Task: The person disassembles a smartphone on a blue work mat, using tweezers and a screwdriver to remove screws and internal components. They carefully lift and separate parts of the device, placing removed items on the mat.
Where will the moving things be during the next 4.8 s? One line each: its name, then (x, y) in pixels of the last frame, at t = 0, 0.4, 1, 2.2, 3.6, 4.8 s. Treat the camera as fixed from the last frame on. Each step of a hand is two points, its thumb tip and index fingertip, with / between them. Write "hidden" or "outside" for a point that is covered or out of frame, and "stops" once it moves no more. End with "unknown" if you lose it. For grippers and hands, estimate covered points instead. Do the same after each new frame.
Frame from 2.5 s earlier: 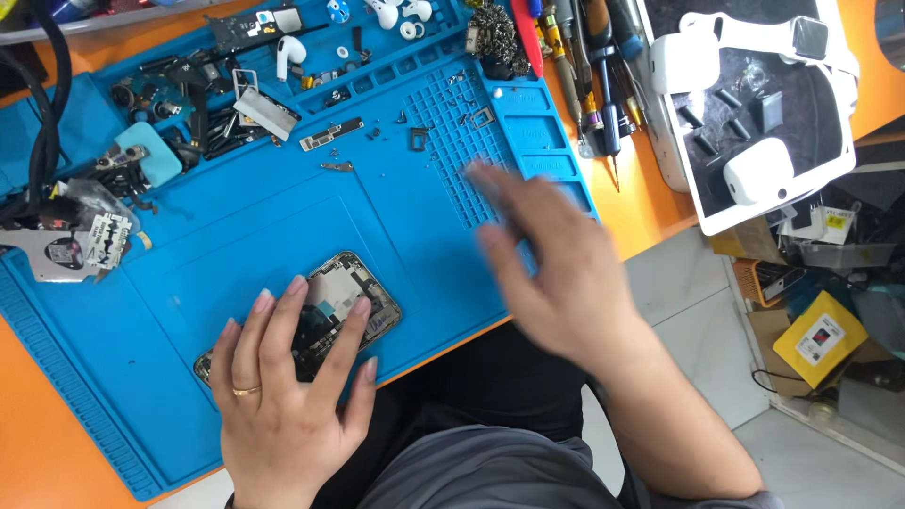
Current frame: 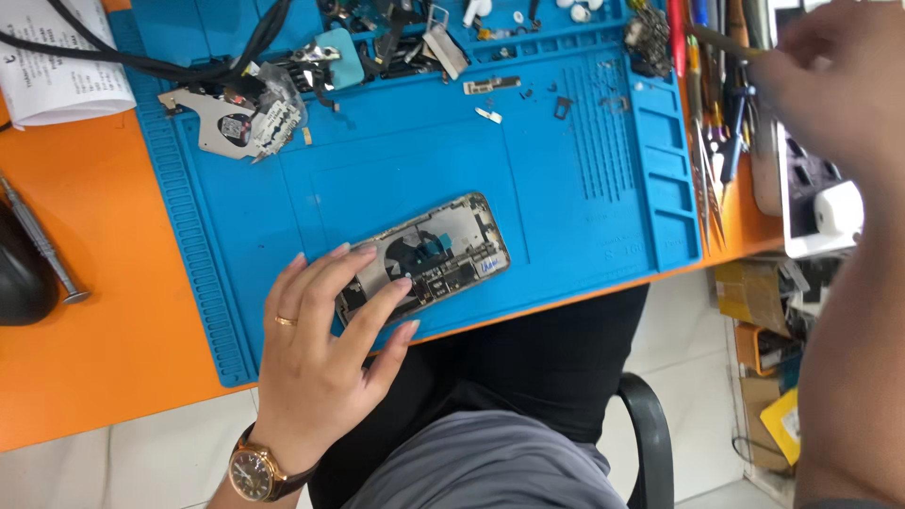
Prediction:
olive and yellow precision screwdriver: (749, 54) (683, 253) (551, 263) hidden (519, 251) (465, 308)
opened smartphone chassis: (419, 264) (409, 263) (400, 246) (400, 255) stops
left hand: (413, 316)/(404, 281) (427, 323)/(397, 256) (462, 285)/(461, 265) (448, 297)/(425, 261) (438, 290)/(422, 293) (437, 296)/(424, 296)
right hand: (773, 56)/(776, 61) (703, 246)/(705, 241) (529, 265)/(544, 249) (491, 307)/(451, 252) (514, 255)/(525, 256) (495, 324)/(482, 319)

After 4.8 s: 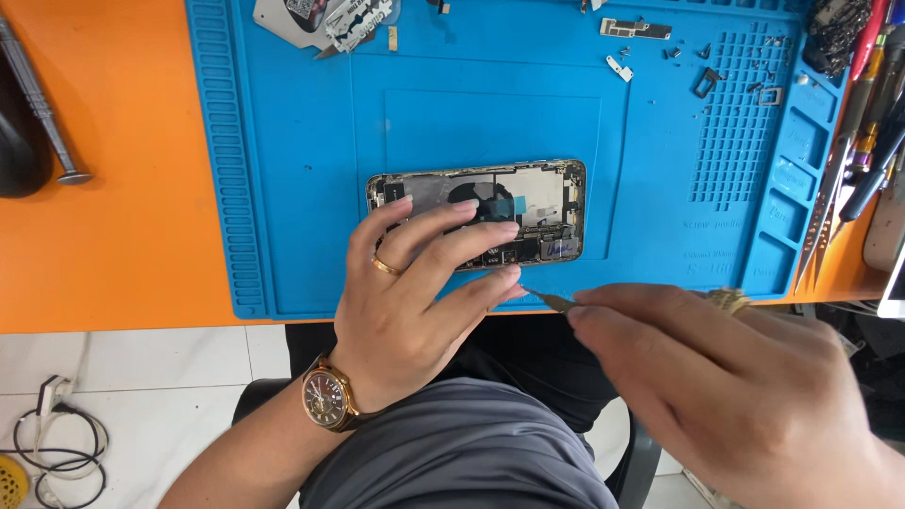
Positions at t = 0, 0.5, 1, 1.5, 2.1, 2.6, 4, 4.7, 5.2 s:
olive and yellow precision screwdriver: (568, 307) (804, 259) (635, 250) (634, 242) (630, 267) (628, 279) (650, 265) (645, 254) (618, 80)
small metal cover plate with blue handwriting: (559, 247) (559, 247) (559, 247) (559, 247) (559, 247) (559, 247) (559, 247) (564, 250) (562, 75)
left hand: (524, 280)/(513, 278) (501, 284)/(487, 291) (522, 261)/(512, 268) (521, 268)/(516, 275) (525, 25)/(513, 61) unknown
right hand: (605, 337)/(586, 326) (710, 261)/(726, 260) (589, 260)/(586, 238) (590, 266)/(596, 259) (592, 270)/(593, 233) (599, 273)/(583, 241) (606, 269)/(601, 258) (592, 251)/(593, 242) (590, 69)/(601, 59)

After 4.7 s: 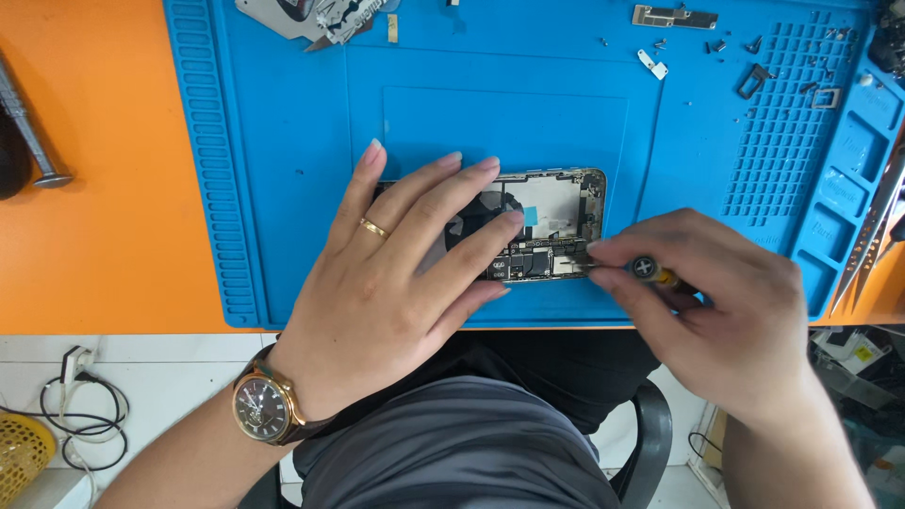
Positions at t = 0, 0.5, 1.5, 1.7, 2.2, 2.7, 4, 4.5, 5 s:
olive and yellow precision screwdriver: (660, 274) (642, 76) (699, 327) (714, 303) (723, 314) (696, 338) (718, 300) (773, 296) (761, 301)
small metal cover plate with blue handwriting: (571, 262) (578, 68) (581, 54) stops
dual-lens camera module: hidden (573, 261) (573, 261) (573, 261) (573, 261) (573, 261) hidden (553, 100) (557, 52)
left hand: (506, 280)/(517, 220) (510, 280)/(513, 220) (517, 276)/(516, 217) (515, 273)/(521, 218) (516, 279)/(522, 219) (517, 278)/(525, 220) (597, 254)/(590, 266) (568, 123)/(574, 91) unknown
right hand: (601, 267)/(602, 257) (611, 62)/(623, 51) (701, 339)/(695, 301) (736, 308)/(689, 283) (741, 320)/(708, 288) (687, 340)/(684, 318) (766, 295)/(711, 280) (829, 295)/(761, 280) (808, 300)/(735, 284)

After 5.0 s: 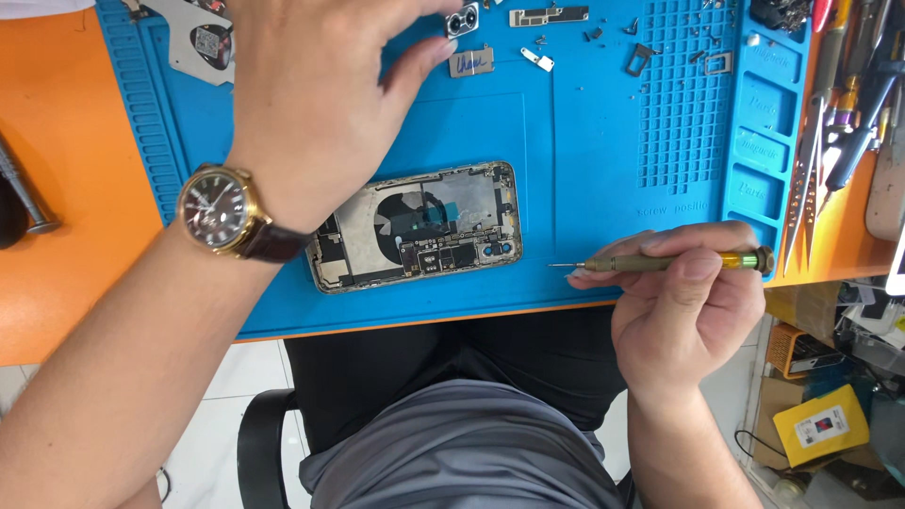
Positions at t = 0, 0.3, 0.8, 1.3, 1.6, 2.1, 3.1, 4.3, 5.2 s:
olive and yellow precision screwdriver: (670, 263) (668, 269) (666, 299) (552, 255) (557, 254) (550, 264) (547, 34) (509, 104) (676, 199)
dual-lens camera module: (444, 61) (450, 40) stops
opened smartphone chassis: (414, 229) (414, 229) (408, 223) (397, 225) (396, 226) (396, 227) (397, 230) (396, 228) (412, 227)
right hand: (702, 255)/(652, 251) (700, 259)/(658, 254) (675, 288)/(660, 290) (517, 241)/(505, 218) (516, 247)/(506, 233) (521, 248)/(512, 252) (521, 19)/(569, 74) (470, 95)/(454, 45) (687, 209)/(651, 144)

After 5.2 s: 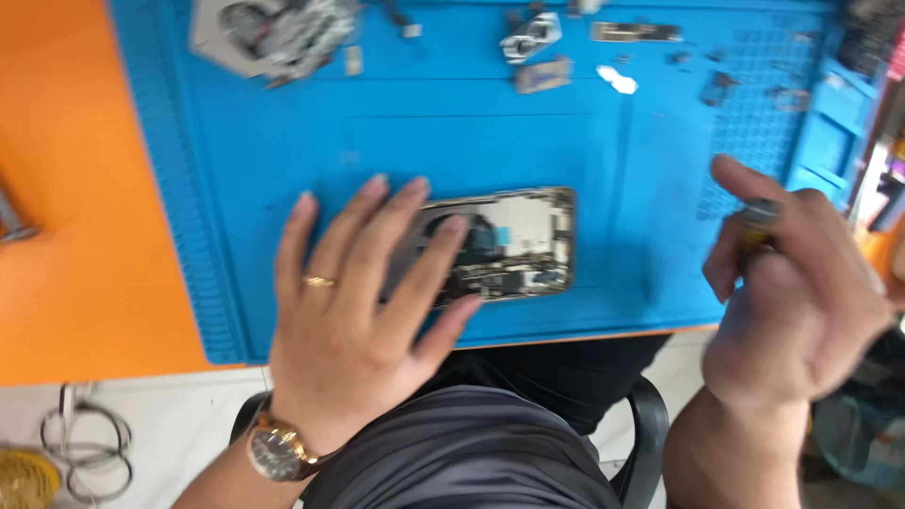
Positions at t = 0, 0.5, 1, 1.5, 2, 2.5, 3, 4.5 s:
opened smartphone chassis: (464, 247) (477, 251) (458, 253) (441, 251) (444, 253) (445, 255) (446, 256) (436, 257)
left hand: (492, 296)/(455, 218) (493, 308)/(472, 228) (465, 308)/(452, 227) (491, 336)/(481, 284) (481, 318)/(473, 287) (487, 327)/(479, 281) (488, 326)/(474, 282) (470, 315)/(461, 289)
right hand: (778, 253)/(723, 174) (865, 178)/(888, 160) (829, 224)/(831, 208) (590, 286)/(596, 293) (516, 274)/(516, 273) (523, 276)/(518, 274) (520, 284)/(514, 269) (537, 326)/(523, 317)

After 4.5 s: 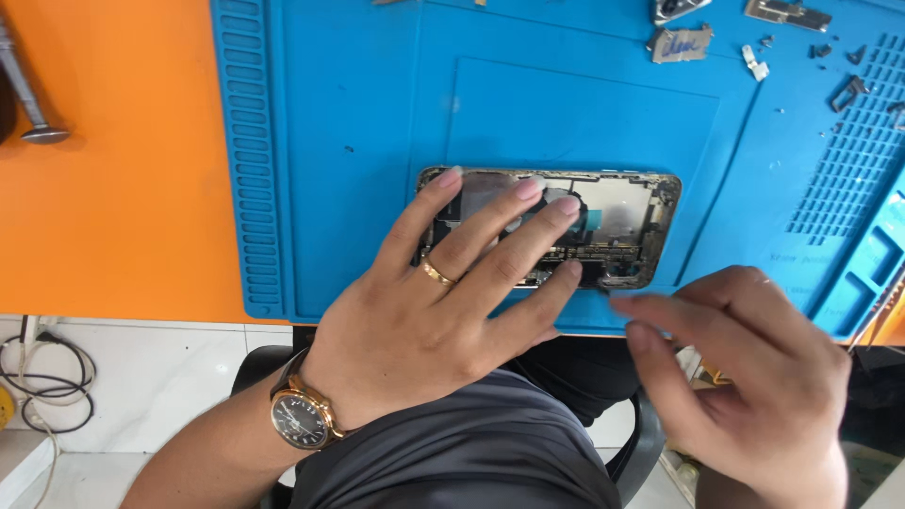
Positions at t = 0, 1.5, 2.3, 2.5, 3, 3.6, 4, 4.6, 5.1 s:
left hand: (571, 296)/(573, 267) (578, 306)/(592, 269) (577, 318)/(565, 269) (585, 332)/(561, 268) (599, 382)/(559, 267) (573, 355)/(557, 275) (579, 352)/(548, 279) (578, 337)/(564, 271) (561, 333)/(551, 271)
right hand: (638, 319)/(620, 306) (603, 255)/(613, 233) (593, 271)/(591, 261) (586, 277)/(589, 277) (576, 272)/(565, 234) (570, 258)/(569, 260) (639, 247)/(628, 223) (599, 277)/(589, 232) (595, 273)/(574, 260)

